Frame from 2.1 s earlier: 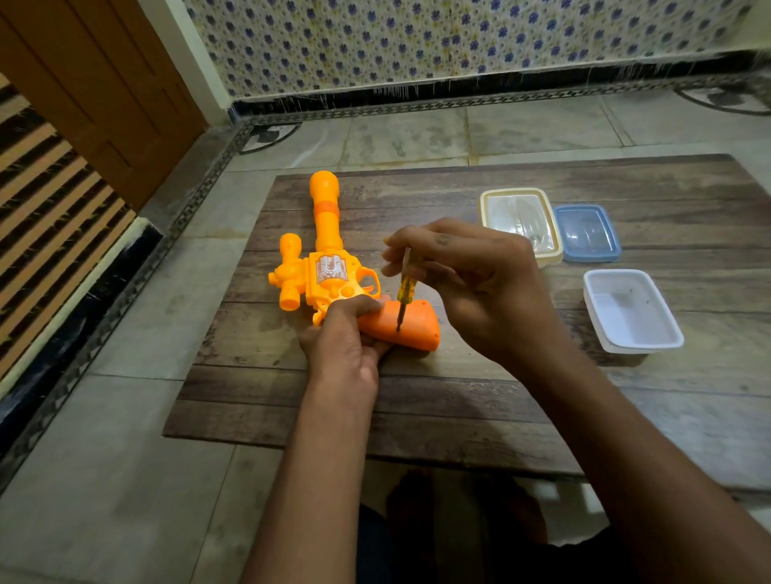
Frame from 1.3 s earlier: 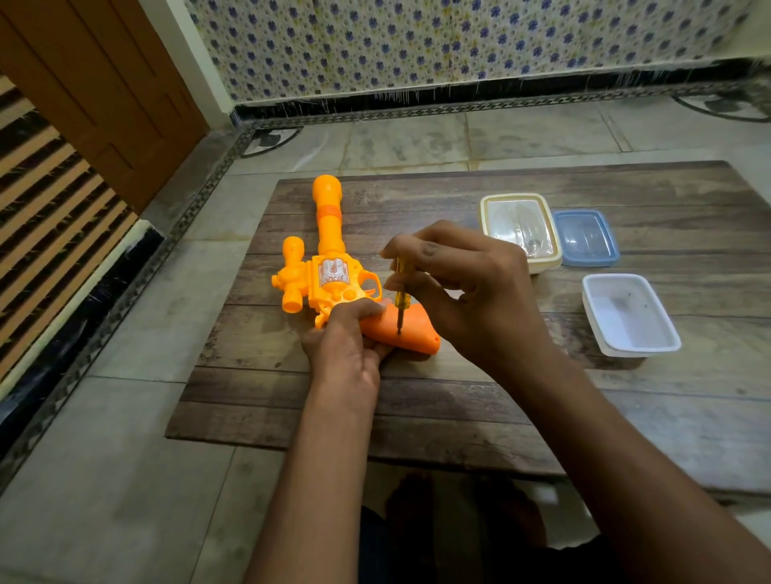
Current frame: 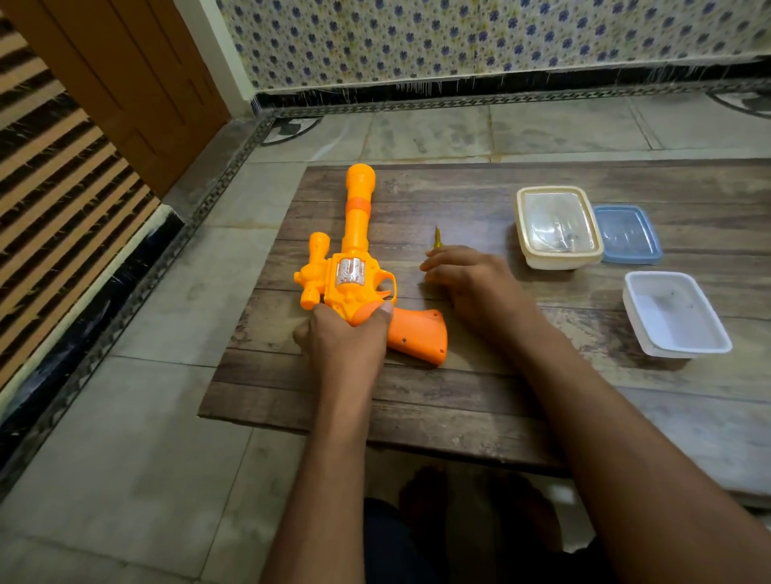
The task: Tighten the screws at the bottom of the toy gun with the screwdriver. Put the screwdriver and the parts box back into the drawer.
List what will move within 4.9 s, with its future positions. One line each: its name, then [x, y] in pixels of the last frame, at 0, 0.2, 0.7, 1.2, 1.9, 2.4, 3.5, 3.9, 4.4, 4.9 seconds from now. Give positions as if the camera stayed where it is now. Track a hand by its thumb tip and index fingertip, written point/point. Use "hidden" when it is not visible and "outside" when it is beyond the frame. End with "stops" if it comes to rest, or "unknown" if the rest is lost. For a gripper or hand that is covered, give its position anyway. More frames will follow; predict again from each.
yellow screwdriver: [437, 243] [433, 245] [436, 261] [436, 261] [436, 261] [436, 261] [436, 261] [436, 261] [436, 261] hidden
small white plastic box: [675, 315] [675, 315] [675, 315] [661, 310] [613, 322] [600, 322] [606, 326] [598, 311] [616, 300] [591, 301]
blue plastic lid: [625, 234] [625, 234] [625, 234] [625, 234] [625, 237] [642, 273] [587, 316] [577, 300] [588, 291] [567, 294]
left hand: [401, 289]/[356, 293] [379, 299]/[339, 300] [440, 271]/[422, 261] [599, 296]/[594, 274] [569, 317]/[578, 307] [563, 314]/[557, 302] [558, 301]/[569, 306] [545, 252]/[563, 297] [573, 240]/[585, 277] [490, 222]/[480, 245]
right hand: [446, 284]/[430, 280] [442, 292]/[426, 286] [518, 256]/[501, 242] [643, 292]/[666, 260] [647, 288]/[627, 266] [635, 302]/[663, 299] [605, 311]/[632, 305] [600, 291]/[621, 281] [649, 208]/[620, 287] [630, 217]/[603, 284]

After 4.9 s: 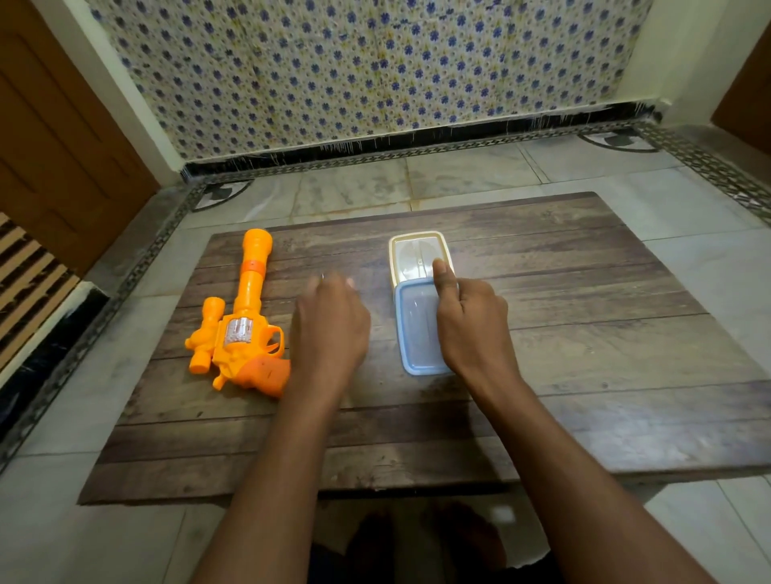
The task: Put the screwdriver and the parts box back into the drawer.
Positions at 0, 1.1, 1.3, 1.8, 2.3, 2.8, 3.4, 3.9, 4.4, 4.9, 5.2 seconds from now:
yellow screwdriver: hidden [373, 316] [340, 290] [324, 257] outside hidden hidden hidden hidden hidden hidden
small white plastic box: [422, 330] [413, 325] [387, 298] [359, 262] outside outside hidden hidden hidden hidden hidden
blue plastic lid: [422, 325] [413, 320] [387, 293] [359, 254] outside hidden hidden hidden hidden hidden hidden
cream parts box with clear lid: [419, 258] [419, 258] [420, 257] [415, 256] outside hidden hidden hidden hidden hidden hidden
left hand: [347, 272]/[347, 292] [407, 314]/[409, 314] [374, 291]/[373, 290] [349, 248]/[348, 252] outside unknown
right hand: [443, 258]/[441, 313] [444, 240]/[439, 288] [449, 235]/[453, 261] [436, 247]/[448, 258] outside unknown

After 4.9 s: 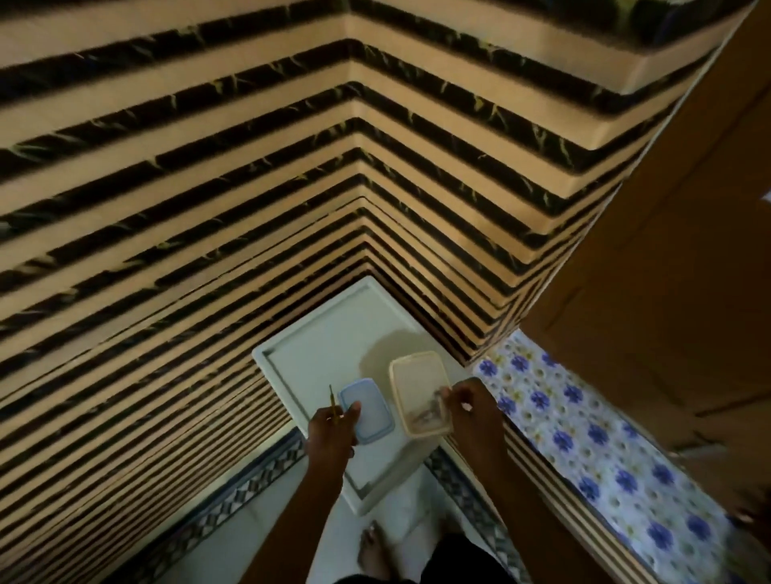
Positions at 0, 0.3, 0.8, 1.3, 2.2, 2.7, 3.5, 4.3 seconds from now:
yellow screwdriver: [334, 406] [334, 390] [319, 403] [324, 403] [333, 416] stops
small white plastic box: [366, 412] [365, 396] stops
blue plastic lid: [366, 409] [365, 393] stops
cream parts box with clear lid: [422, 393] [407, 364] [407, 356] stops
ribbed drawer flap with orange handle: hidden hidden hidden hidden [410, 457] [418, 447] [436, 464] [416, 457]
left hand: [358, 404]/[350, 419] [358, 386]/[349, 406] [329, 425]/[328, 417] [332, 414]/[328, 420] [380, 490]/[340, 469] [375, 495]/[337, 464] [374, 499]/[344, 463] [357, 450]/[348, 436]
right hand: [443, 392]/[452, 401] [426, 357]/[430, 361] [423, 348]/[428, 350] [425, 360]/[433, 357] [441, 495]/[429, 475] [446, 509]/[431, 490] [489, 511]/[474, 514] [445, 438]/[444, 433]

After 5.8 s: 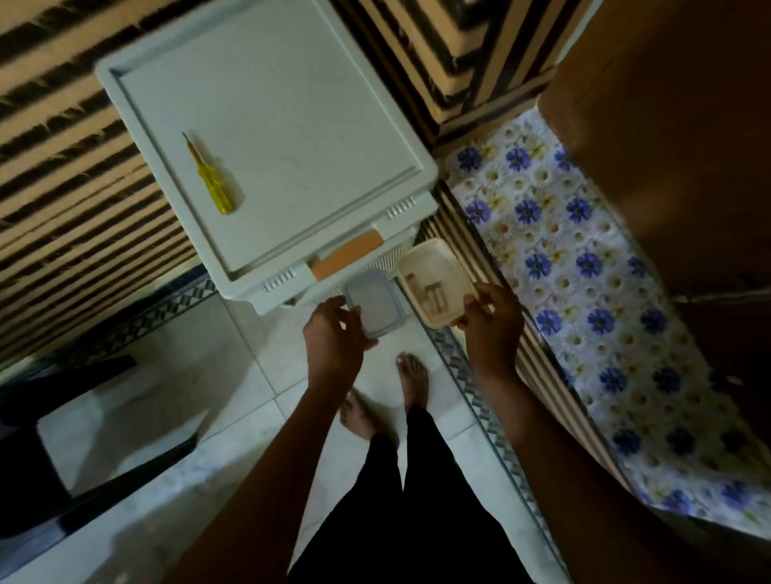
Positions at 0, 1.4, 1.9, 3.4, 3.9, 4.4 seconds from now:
left hand: [353, 309]/[343, 302] [353, 306]/[356, 300] [287, 240]/[288, 227] [317, 279]/[322, 289] unknown
right hand: [465, 294]/[469, 285] [408, 265]/[415, 255] [366, 216]/[367, 207] [374, 234]/[364, 201] [372, 232]/[360, 200] [374, 253]/[368, 236]

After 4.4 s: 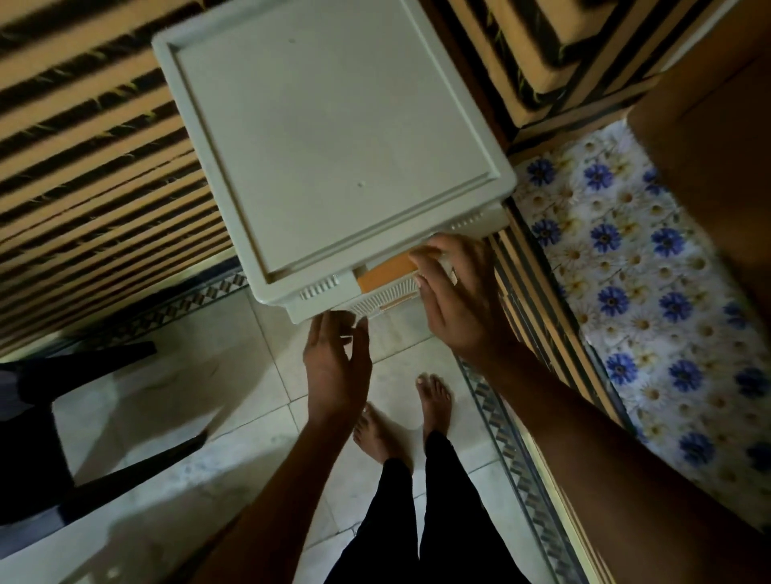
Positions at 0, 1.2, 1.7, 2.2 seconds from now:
ribbed drawer flap with orange handle: [388, 271] [422, 312] [396, 277] [394, 278]
left hand: [356, 317]/[351, 318] [329, 276]/[311, 227] [313, 281]/[304, 230] [304, 275]/[298, 234]
right hand: [430, 268]/[425, 248] [457, 401]/[457, 378] [405, 303]/[407, 289] [371, 283]/[426, 261]

